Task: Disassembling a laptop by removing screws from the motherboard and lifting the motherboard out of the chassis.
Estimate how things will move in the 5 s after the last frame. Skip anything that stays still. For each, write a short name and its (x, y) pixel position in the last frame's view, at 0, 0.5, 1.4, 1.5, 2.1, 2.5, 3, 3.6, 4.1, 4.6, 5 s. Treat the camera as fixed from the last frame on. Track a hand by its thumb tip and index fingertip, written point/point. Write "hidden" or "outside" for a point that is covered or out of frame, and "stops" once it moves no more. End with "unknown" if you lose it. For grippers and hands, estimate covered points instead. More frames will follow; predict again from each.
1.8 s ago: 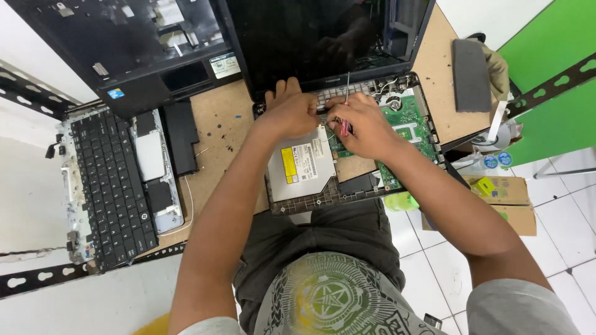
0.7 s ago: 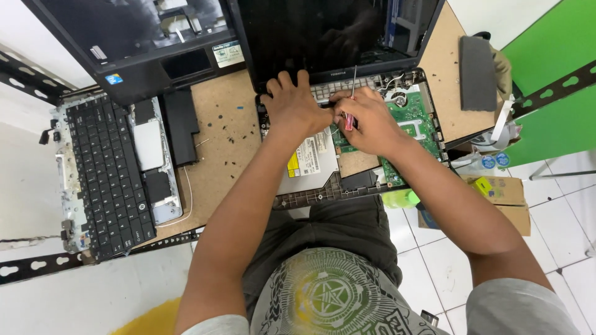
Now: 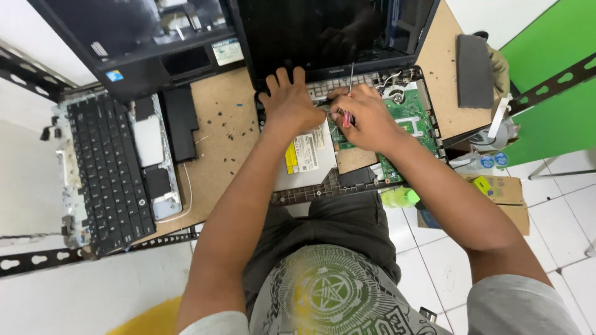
red-handled screwdriver: (347, 114) (348, 113) (410, 132) (411, 135) (463, 132) (439, 133) (427, 131) (424, 129) (423, 128) (420, 129) (409, 133)
left hand: (327, 112)/(298, 74) (305, 111)/(298, 88) (331, 130)/(325, 121) (332, 130)/(327, 122) (327, 118)/(322, 118) (326, 117)/(322, 117) (326, 117)/(322, 117) (326, 116)/(322, 117) (326, 116)/(322, 117) (325, 117)/(322, 116) (338, 110)/(340, 103)
right hand: (333, 115)/(332, 116) (333, 115)/(333, 113) (387, 143)/(381, 124) (385, 149)/(379, 131) (457, 128)/(437, 123) (423, 139)/(425, 132) (407, 135)/(410, 130) (404, 133)/(413, 128) (405, 133)/(413, 128) (398, 131)/(404, 127) (393, 138)/(403, 136)

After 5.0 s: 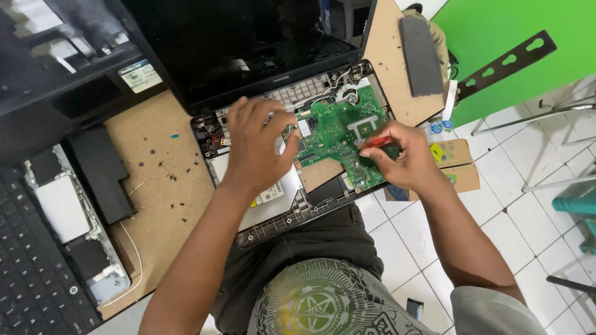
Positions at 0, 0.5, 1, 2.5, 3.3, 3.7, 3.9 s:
red-handled screwdriver: (374, 143) (387, 143) (386, 139) (380, 140) (381, 136) (387, 132) (379, 133)
left hand: (294, 131)/(295, 124) (390, 142)/(401, 142) (392, 142)/(375, 149) (392, 143)/(409, 141) (390, 137)/(410, 129) (389, 135)/(387, 132) (390, 136)/(402, 135)
right hand: (358, 150)/(369, 147) (364, 145)/(369, 150) (376, 143)/(377, 152) (376, 147)/(372, 147) (372, 145)/(371, 143) (371, 141)/(375, 139) (370, 141)/(369, 150)

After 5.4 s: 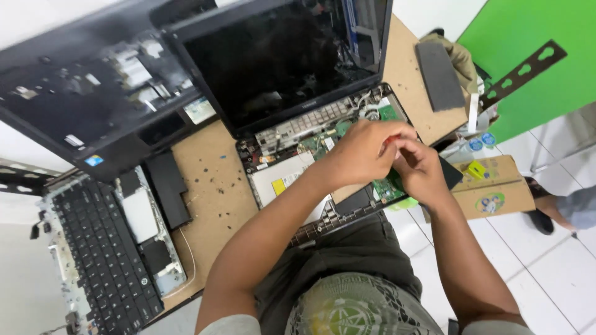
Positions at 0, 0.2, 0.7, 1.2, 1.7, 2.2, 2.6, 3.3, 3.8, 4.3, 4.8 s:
red-handled screwdriver: (391, 140) (391, 137) (388, 141) (391, 141) (397, 141) (395, 145) (385, 144) (394, 141) (392, 141) (376, 140) (388, 125)
left hand: (395, 144)/(413, 142) (399, 144)/(410, 135) (402, 147)/(402, 140) (395, 138)/(394, 135) (396, 145)/(403, 136) (396, 143)/(397, 142) (393, 148)/(396, 141) (393, 147)/(404, 129) (370, 175)/(369, 161) (329, 177)/(329, 181) (239, 198)/(239, 207)
right hand: (387, 151)/(383, 151) (385, 148)/(389, 139) (380, 152)/(383, 154) (384, 148)/(394, 143) (385, 147)/(389, 148) (388, 147)/(387, 151) (384, 149)/(392, 146) (385, 157)/(385, 157) (380, 152)/(379, 145) (358, 153)/(358, 142) (377, 136)/(377, 122)

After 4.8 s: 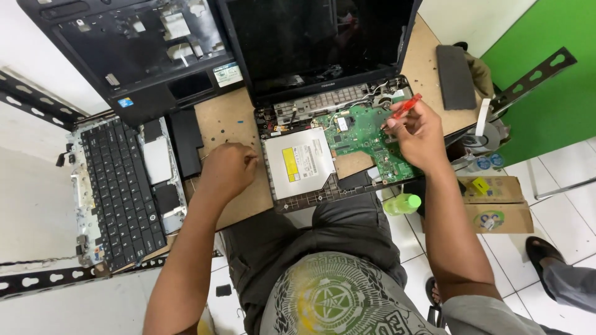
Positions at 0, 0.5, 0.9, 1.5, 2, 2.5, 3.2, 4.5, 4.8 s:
red-handled screwdriver: (402, 110) (395, 113) (407, 100) (425, 85) (407, 89) (378, 86) (377, 85) (380, 78) (378, 79)
left hand: (253, 159)/(251, 167) (249, 165)/(244, 173) (247, 163)/(251, 161) (328, 132)/(328, 129) (351, 128)/(348, 118) (353, 126)/(349, 117) (352, 120)/(352, 105) (375, 74)/(366, 80) (374, 75)/(367, 82)
right hand: (391, 119)/(392, 106) (384, 122)/(386, 111) (395, 107)/(397, 94) (416, 90)/(424, 72) (399, 98)/(400, 87) (373, 93)/(373, 84) (371, 91)/(372, 86) (376, 86)/(377, 89) (372, 84)/(371, 87)

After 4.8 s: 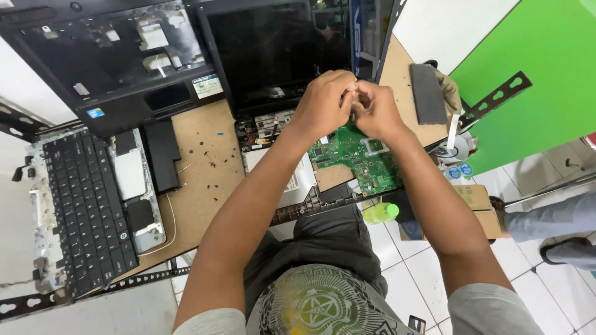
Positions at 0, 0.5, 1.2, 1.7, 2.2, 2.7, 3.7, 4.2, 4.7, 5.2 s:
left hand: (351, 91)/(345, 98) (355, 91)/(345, 97) (350, 93)/(340, 98) (353, 94)/(341, 93) (355, 94)/(349, 101) (361, 91)/(350, 94) (360, 94)/(370, 91) (363, 95)/(373, 90) (363, 97)/(354, 94) (361, 98)/(359, 95)
right hand: (350, 99)/(349, 102) (349, 98)/(356, 101) (342, 101)/(353, 96) (345, 94)/(353, 92) (351, 98)/(350, 100) (358, 106)/(357, 106) (347, 99)/(350, 80) (352, 99)/(350, 86) (350, 105)/(355, 100) (350, 104)/(356, 107)

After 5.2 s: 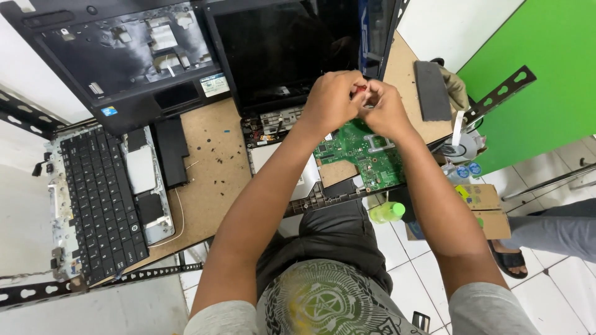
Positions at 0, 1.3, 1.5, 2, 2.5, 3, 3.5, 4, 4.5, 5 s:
red-handled screwdriver: (360, 90) (358, 88) (361, 88) (360, 90) (359, 90) (360, 88) (360, 92) (354, 94) (342, 100) (345, 105)
left hand: (363, 94)/(361, 91) (362, 91)/(369, 84) (362, 91)/(360, 92) (362, 95)/(366, 86) (362, 95)/(372, 85) (357, 93)/(360, 82) (339, 118)/(343, 104) (337, 125)/(336, 117) (266, 147)/(265, 149) (224, 174)/(219, 172)
right hand: (353, 100)/(359, 103) (353, 101)/(356, 101) (355, 92)/(355, 99) (352, 106)/(353, 101) (351, 104)/(357, 104) (352, 105)/(354, 105) (352, 101)/(353, 94) (344, 104)/(345, 96) (331, 114)/(331, 103) (334, 116)/(335, 107)

